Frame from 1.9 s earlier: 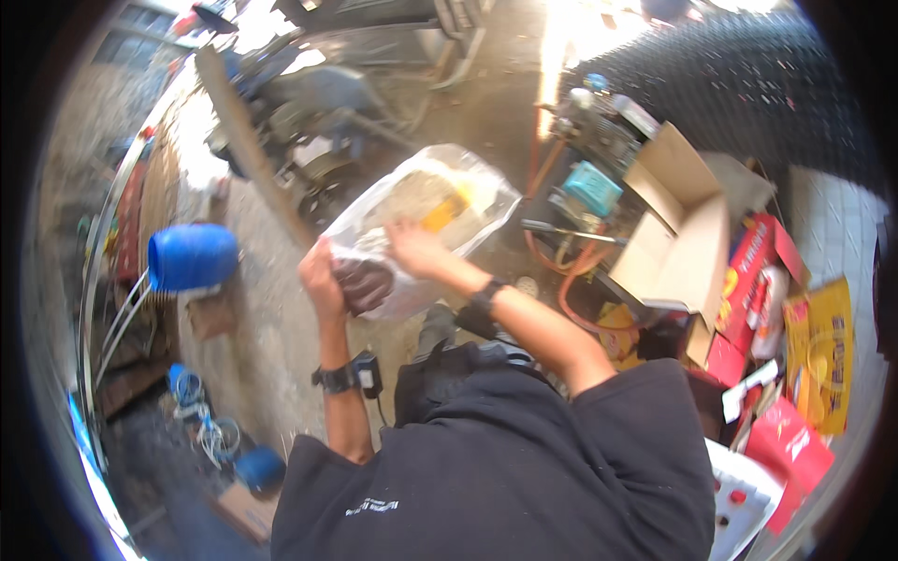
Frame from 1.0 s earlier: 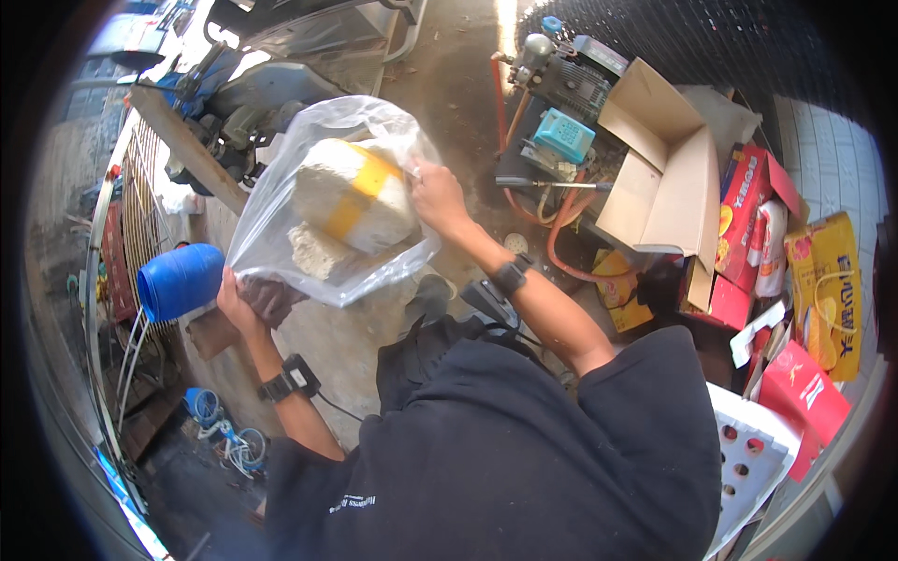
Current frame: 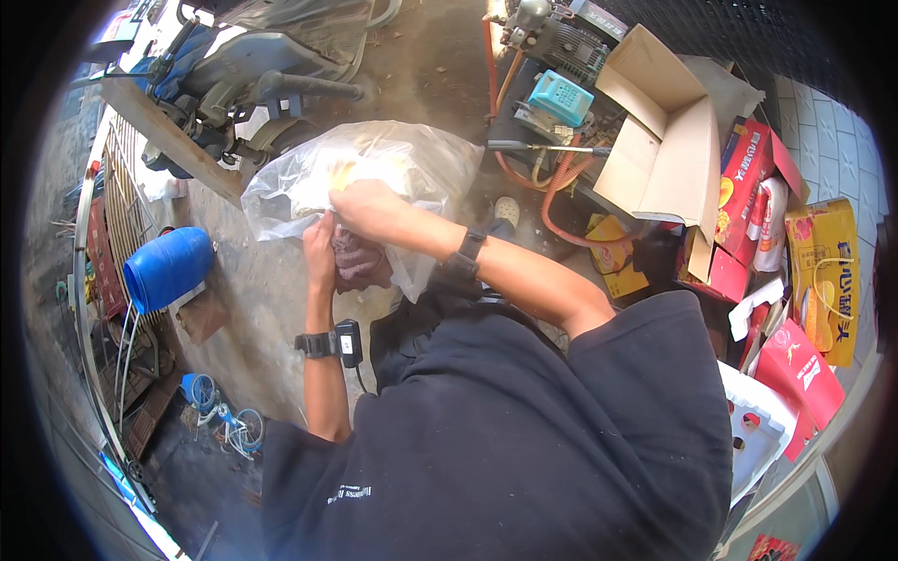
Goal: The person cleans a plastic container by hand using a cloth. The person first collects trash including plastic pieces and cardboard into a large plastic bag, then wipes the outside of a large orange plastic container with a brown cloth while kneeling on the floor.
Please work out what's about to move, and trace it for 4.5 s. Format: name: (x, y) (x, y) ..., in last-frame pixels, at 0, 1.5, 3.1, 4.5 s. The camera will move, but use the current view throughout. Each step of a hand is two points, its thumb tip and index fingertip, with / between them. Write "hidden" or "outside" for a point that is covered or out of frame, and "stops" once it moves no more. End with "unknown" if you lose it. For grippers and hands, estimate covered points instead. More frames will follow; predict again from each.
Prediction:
clear plastic bag of trash: (372, 180) (314, 253) (279, 438) (272, 434)
brown cloth: (359, 261) (363, 270) (299, 448) (282, 444)
left hand: (326, 212)/(337, 234) (322, 249)/(346, 257) (301, 472)/(302, 464) (280, 459)/(286, 456)
right hand: (345, 211)/(348, 205) (364, 291)/(333, 247) (287, 426)/(290, 423) (272, 426)/(276, 420)

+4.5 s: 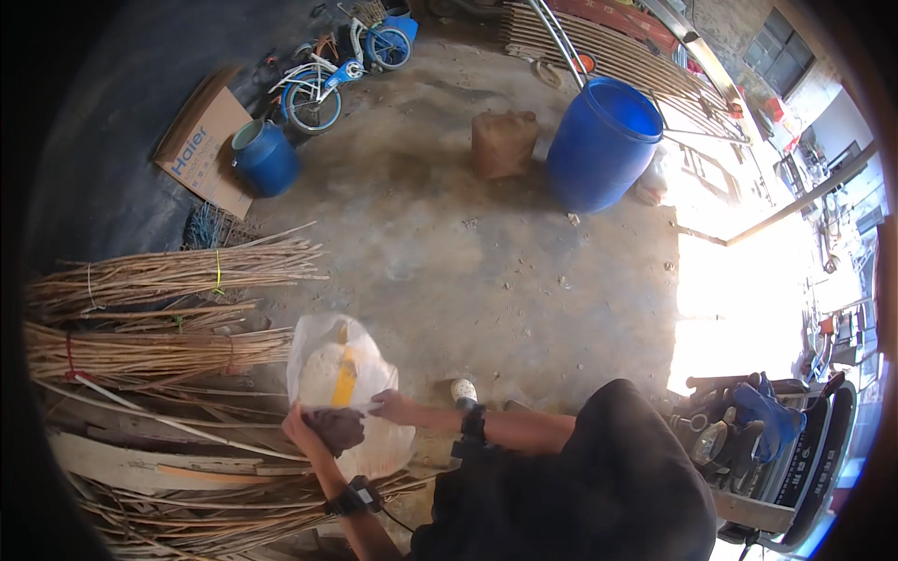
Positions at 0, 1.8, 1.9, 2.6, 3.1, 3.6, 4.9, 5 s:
clear plastic bag of trash: (347, 386) (720, 273) (715, 259) (690, 175) (680, 185) (679, 187) (699, 194) (699, 194)
brown cloth: (335, 428) (579, 189) (586, 187) (668, 204) hidden hidden (691, 121) (684, 130)
left hand: (297, 403)/(303, 408) (574, 168)/(572, 181) (582, 167)/(584, 181) (655, 189)/(657, 198) (731, 256)/(733, 263) (762, 277)/(762, 282) (688, 121)/(684, 114) (687, 117)/(683, 110)
right hand: (370, 408)/(373, 401) (780, 261)/(778, 262) (779, 251)/(779, 252) (716, 176)/(720, 176) (712, 185)/(714, 183) (697, 182)/(696, 184) (690, 153)/(682, 156) (688, 151)/(680, 154)

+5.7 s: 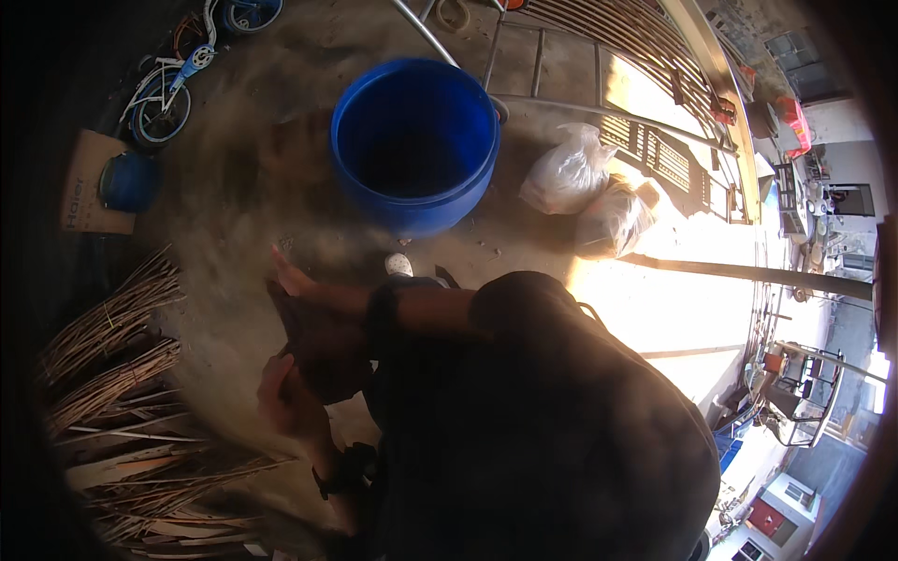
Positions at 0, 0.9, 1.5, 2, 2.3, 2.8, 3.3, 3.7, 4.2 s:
brown cloth: (320, 344) (328, 194) (237, 213) (177, 147) (142, 136) (122, 135) (137, 143) (159, 131) (196, 196)
left hand: (287, 369)/(279, 358) (345, 137)/(341, 101) (152, 239)/(138, 202) (188, 243)/(200, 212) (151, 167)/(155, 153) (105, 154)/(109, 143) (124, 174)/(129, 157) (151, 136)/(159, 125) (188, 198)/(200, 189)
right hand: (276, 254)/(261, 263) (341, 204)/(336, 203) (251, 170)/(265, 155) (168, 173)/(167, 167) (116, 168)/(118, 150) (132, 141)/(135, 127) (135, 142)/(144, 128) (148, 134)/(158, 120) (194, 180)/(206, 173)

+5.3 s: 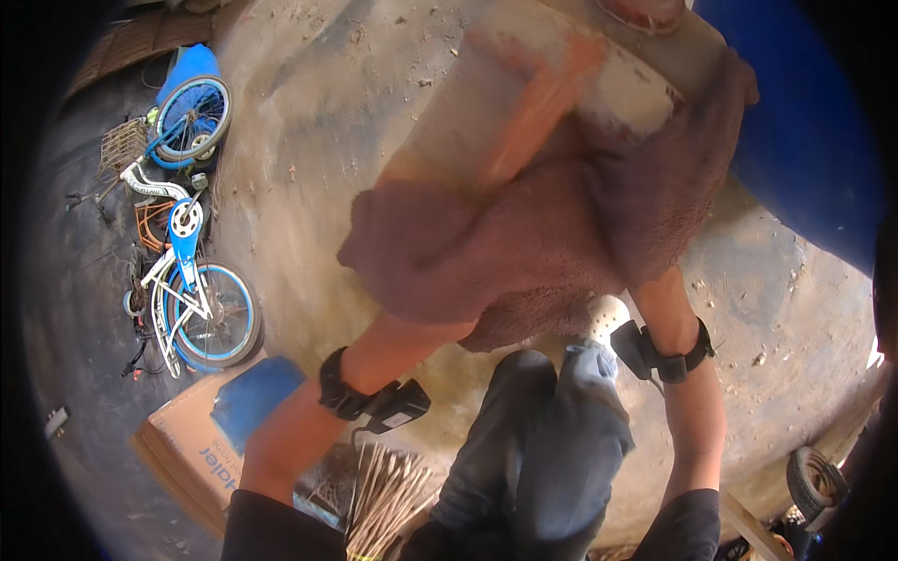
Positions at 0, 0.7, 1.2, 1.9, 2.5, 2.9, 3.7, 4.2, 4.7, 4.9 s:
brown cloth: (540, 231) (504, 235) (521, 194) (496, 206) (511, 209) (506, 219) (411, 148) (461, 142) (516, 155) (505, 194)
orange plastic jerrycan: (547, 112) (483, 171) (488, 134) (477, 152) (481, 144) (480, 154) (416, 98) (457, 92) (506, 92) (502, 112)
left hand: (473, 248)/(474, 226) (510, 291)/(530, 252) (528, 217)/(521, 178) (511, 255)/(504, 223) (498, 256)/(495, 224) (497, 268)/(494, 228) (383, 203)/(382, 167) (444, 242)/(448, 197) (528, 266)/(503, 243) (539, 292)/(506, 259)
right hand: (589, 206)/(591, 175) (556, 211)/(552, 162) (610, 198)/(588, 165) (584, 180)/(574, 145) (597, 196)/(582, 170) (598, 181)/(579, 157) (489, 141)/(467, 122) (608, 34)/(576, 34) (611, 57)/(611, 32) (587, 149)/(590, 114)

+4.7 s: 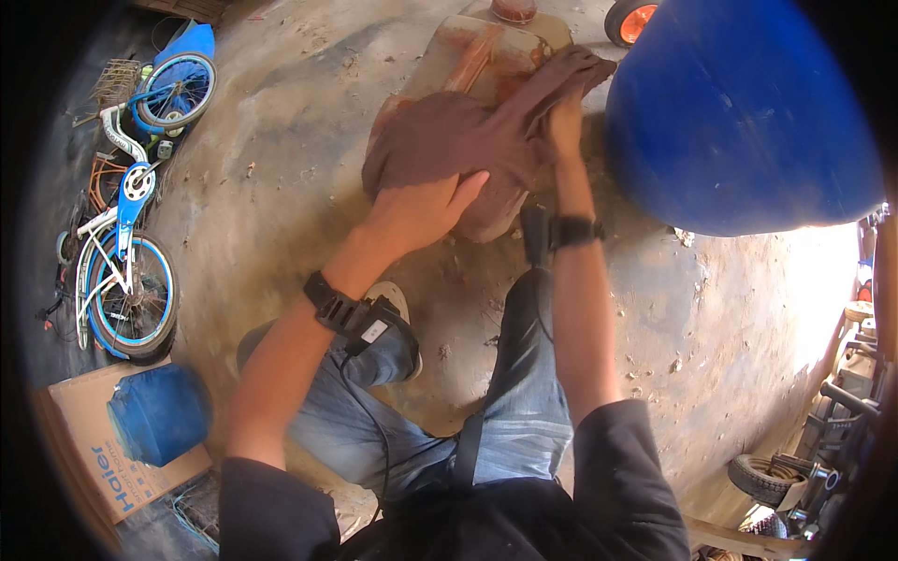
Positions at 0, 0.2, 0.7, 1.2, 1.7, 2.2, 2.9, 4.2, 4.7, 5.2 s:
brown cloth: (474, 140) (469, 150) (490, 132) (502, 137) (517, 128) (505, 134) (520, 263) (503, 196) (517, 203) (516, 189)
orange plastic jerrycan: (484, 87) (489, 82) (486, 76) (483, 82) (490, 77) (475, 79) (466, 123) (488, 109) (491, 112) (483, 103)
left hand: (485, 184)/(462, 183) (498, 182)/(469, 180) (506, 182)/(496, 158) (518, 184)/(501, 172) (522, 182)/(507, 165) (527, 184)/(521, 169) (507, 271)/(518, 254) (470, 206)/(471, 191) (476, 221)/(492, 197) (484, 191)/(490, 181)
right hand: (547, 94)/(550, 82) (524, 140)/(528, 122) (539, 75)/(541, 60) (561, 46)/(555, 31) (570, 49)/(578, 34) (554, 52)/(558, 44) (568, 229)/(613, 205) (510, 200)/(521, 177) (548, 222)/(568, 189) (561, 202)/(571, 165)

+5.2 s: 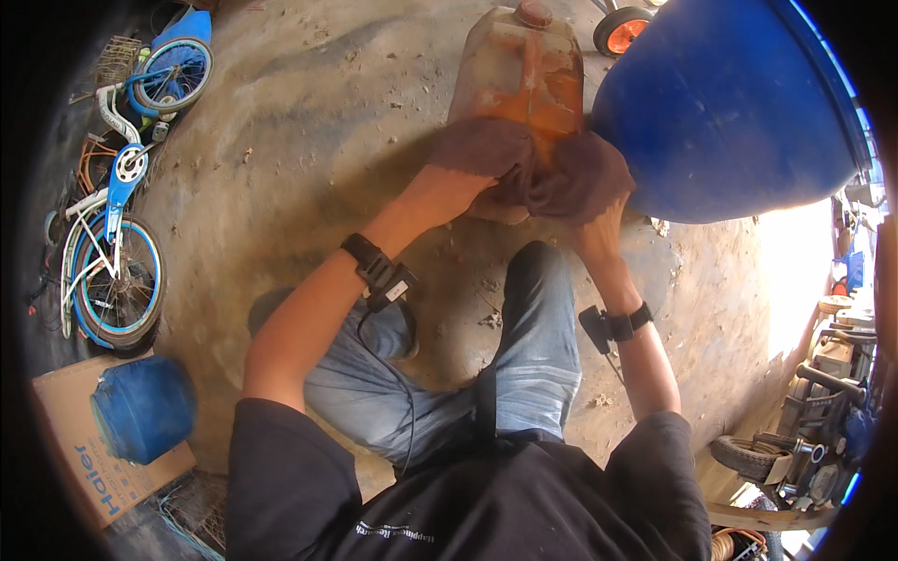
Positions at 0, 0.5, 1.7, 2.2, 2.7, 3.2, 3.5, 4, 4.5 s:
brown cloth: (530, 168) (541, 161) (602, 164) (612, 157) (581, 187) (573, 217) (576, 210) (597, 125) (584, 160)
orange plastic jerrycan: (518, 95) (544, 70) (583, 83) (576, 81) (565, 88) (583, 95) (583, 95) (566, 82) (567, 87)
left hand: (507, 167)/(512, 160) (501, 171)/(515, 156) (564, 213)/(564, 209) (547, 192)/(573, 169) (549, 178)/(576, 172) (549, 258)/(557, 256) (523, 200)/(533, 206) (529, 137)/(528, 158) (542, 153)/(546, 162)
right hand: (565, 182)/(574, 152) (554, 173)/(592, 141) (630, 128)/(645, 125) (632, 125)/(636, 125) (576, 181)/(581, 179) (556, 212)/(573, 198) (582, 226)/(609, 206) (612, 106)/(623, 113) (547, 174)/(566, 149)

